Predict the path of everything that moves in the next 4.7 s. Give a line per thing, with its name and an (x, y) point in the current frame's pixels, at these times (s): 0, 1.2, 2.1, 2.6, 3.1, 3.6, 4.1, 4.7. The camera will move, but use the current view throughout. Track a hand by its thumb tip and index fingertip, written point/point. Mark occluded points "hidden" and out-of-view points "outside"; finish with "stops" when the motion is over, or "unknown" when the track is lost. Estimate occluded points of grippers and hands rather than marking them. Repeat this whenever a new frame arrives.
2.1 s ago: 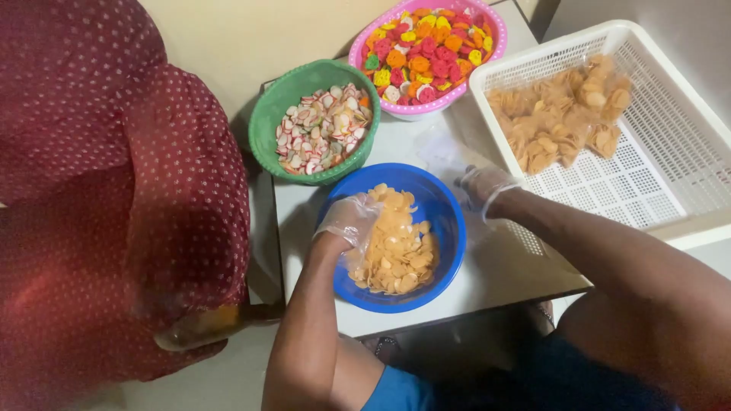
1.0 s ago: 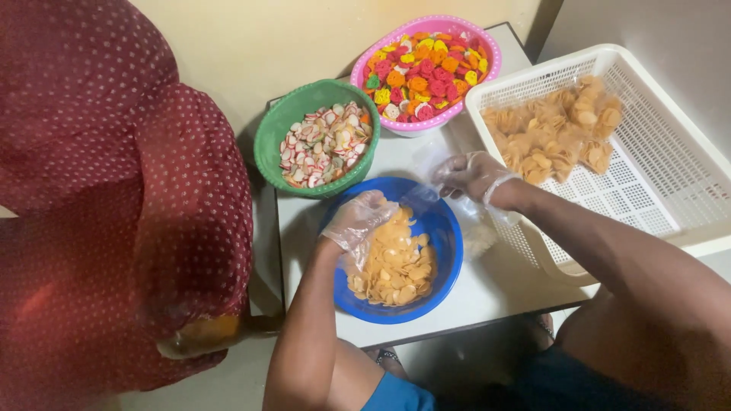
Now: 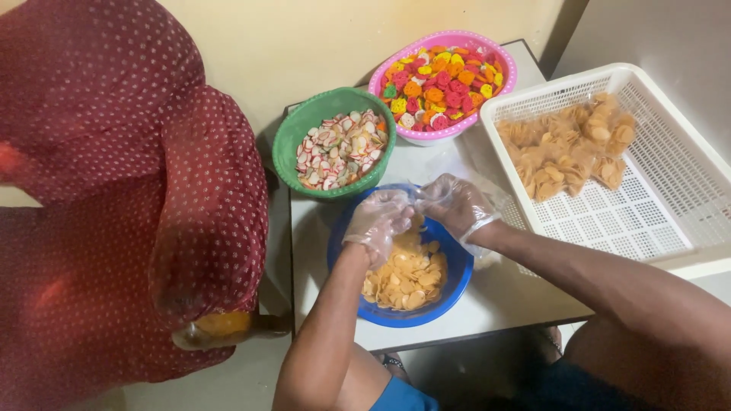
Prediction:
left hand: (401, 202)/(396, 195) (421, 220)/(418, 212) (411, 204)/(406, 202) (420, 215)/(417, 205) (429, 208)/(420, 200) (422, 212)/(417, 205) (415, 203)/(407, 197) (422, 204)/(414, 200)
right hand: (413, 207)/(428, 201) (427, 190)/(435, 186) (424, 203)/(426, 202) (418, 212)/(419, 207) (423, 212)/(418, 204) (430, 196)/(426, 201) (430, 198)/(424, 195) (429, 203)/(428, 199)

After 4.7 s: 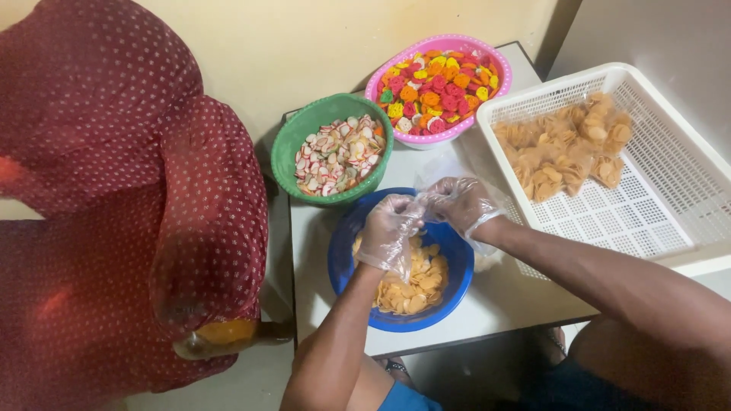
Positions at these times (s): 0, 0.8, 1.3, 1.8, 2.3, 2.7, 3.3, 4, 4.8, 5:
small clear plastic bag: (421, 204) (421, 202) (431, 214) (429, 217) (421, 209) (421, 215) (415, 215) (414, 214) (408, 210) (406, 213)
left hand: (421, 206)/(413, 202) (415, 208)/(412, 203) (423, 223)/(425, 222) (422, 238)/(423, 234) (416, 220)/(417, 219) (422, 228)/(423, 232) (401, 206)/(403, 202) (399, 208)/(402, 208) (392, 202)/(390, 205) (391, 202)/(391, 202)
right hand: (428, 204)/(426, 200) (434, 192)/(439, 189) (432, 188)/(436, 193) (433, 193)/(428, 192) (425, 212)/(424, 195) (430, 206)/(427, 200) (419, 214)/(413, 188) (423, 208)/(418, 201) (418, 211)/(410, 172) (417, 214)/(408, 174)

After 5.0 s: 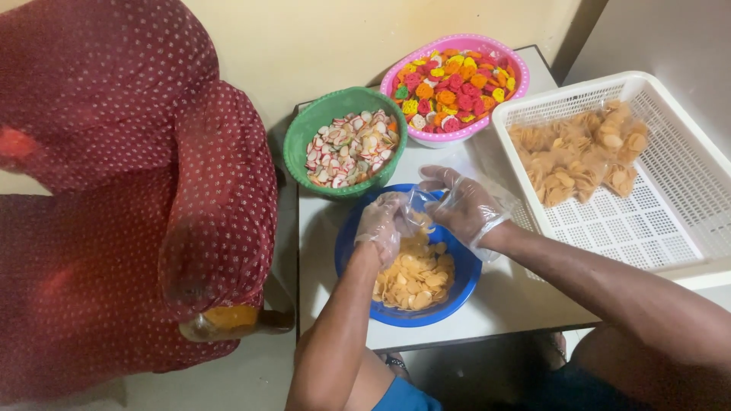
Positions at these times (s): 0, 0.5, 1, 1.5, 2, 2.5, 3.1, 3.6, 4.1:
small clear plastic bag: (416, 210) (401, 198) (395, 205) (393, 202) (396, 202) (394, 199) (392, 203) (388, 203) (402, 213)
handful of tan chips: hidden hidden hidden hidden hidden hidden (419, 229) (421, 212) (419, 193)
left hand: (400, 198)/(400, 198) (384, 188)/(381, 191) (374, 197)/(374, 201) (374, 193)/(376, 197) (376, 195)/(380, 200) (374, 193)/(381, 199) (373, 198)/(376, 201) (370, 200)/(373, 203) (387, 200)/(394, 204)
right hand: (428, 212)/(421, 170) (422, 210)/(428, 203) (410, 260)/(425, 264) (413, 259)/(407, 261) (426, 280)/(414, 280) (422, 275)/(418, 267) (429, 249)/(423, 237) (427, 224)/(420, 207) (416, 191)/(411, 179)

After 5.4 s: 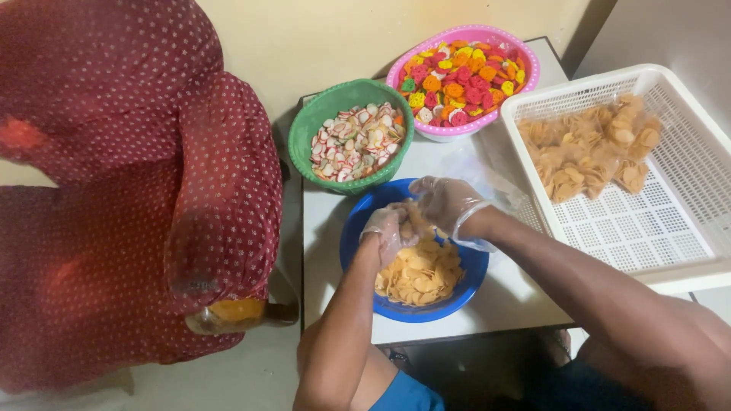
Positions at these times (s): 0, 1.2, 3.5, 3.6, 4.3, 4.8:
small clear plastic bag: (410, 221) (409, 205) (403, 201) (403, 203) (406, 213) (408, 221)
handful of tan chips: hidden hidden (424, 229) (427, 225) (439, 172) (422, 209)
left hand: (407, 210)/(410, 202) (400, 209)/(407, 210) (384, 200)/(387, 201) (385, 200)/(389, 203) (391, 204)/(399, 209) (398, 205)/(406, 209)
right hand: (427, 213)/(412, 187) (421, 176)/(426, 163) (433, 244)/(427, 238) (441, 238)/(438, 234) (435, 174)/(435, 168) (421, 205)/(415, 193)

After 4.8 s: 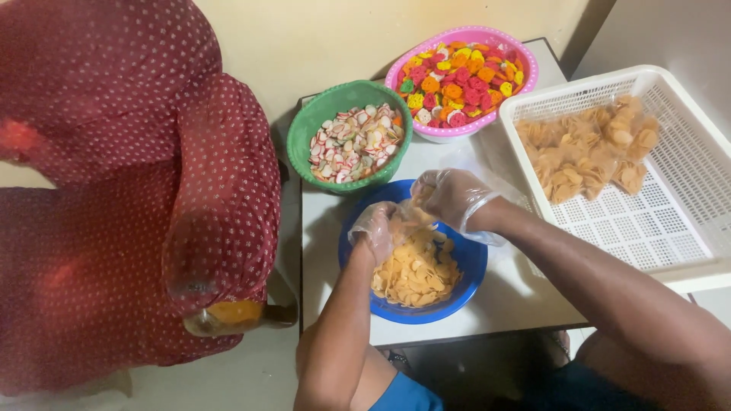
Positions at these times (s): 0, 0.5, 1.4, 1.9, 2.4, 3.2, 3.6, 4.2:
small clear plastic bag: (407, 223) (410, 228) (415, 226) (407, 215) (402, 203) (393, 206) stops
handful of tan chips: (420, 210) (413, 227) hidden hidden hidden hidden hidden hidden
left hand: (397, 206)/(404, 211) (405, 217)/(410, 215) (404, 192)/(419, 201) (390, 191)/(404, 198) (385, 188)/(396, 187) (371, 185)/(392, 197) (379, 195)/(386, 199) (376, 185)/(383, 193)
right hand: (419, 207)/(414, 194) (409, 211)/(407, 194) (415, 207)/(403, 198) (420, 231)/(402, 186) (436, 151)/(427, 142) (412, 252)/(423, 244) (412, 269)/(414, 266) (419, 270)/(421, 268)

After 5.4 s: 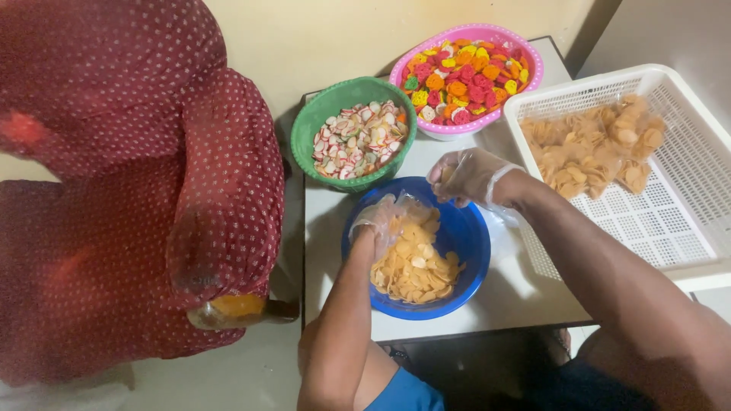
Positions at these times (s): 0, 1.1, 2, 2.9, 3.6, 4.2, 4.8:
small clear plastic bag: (409, 217) (413, 220) (409, 216) (407, 209) stops
handful of tan chips: (445, 183) (420, 211) hidden hidden hidden hidden hidden
handful of tan chips: hidden hidden hidden hidden hidden (425, 242) (434, 181)
left hand: (389, 201)/(395, 210) (411, 215)/(416, 209) (416, 208)/(424, 205) (391, 184)/(402, 197) (391, 180)/(406, 192) (378, 180)/(397, 198) (385, 191)/(394, 191)
right hand: (438, 194)/(432, 183) (419, 200)/(419, 182) (432, 163)/(431, 174) (408, 268)/(415, 263) (416, 270)/(418, 260) (428, 254)/(425, 248) (431, 194)/(428, 173)

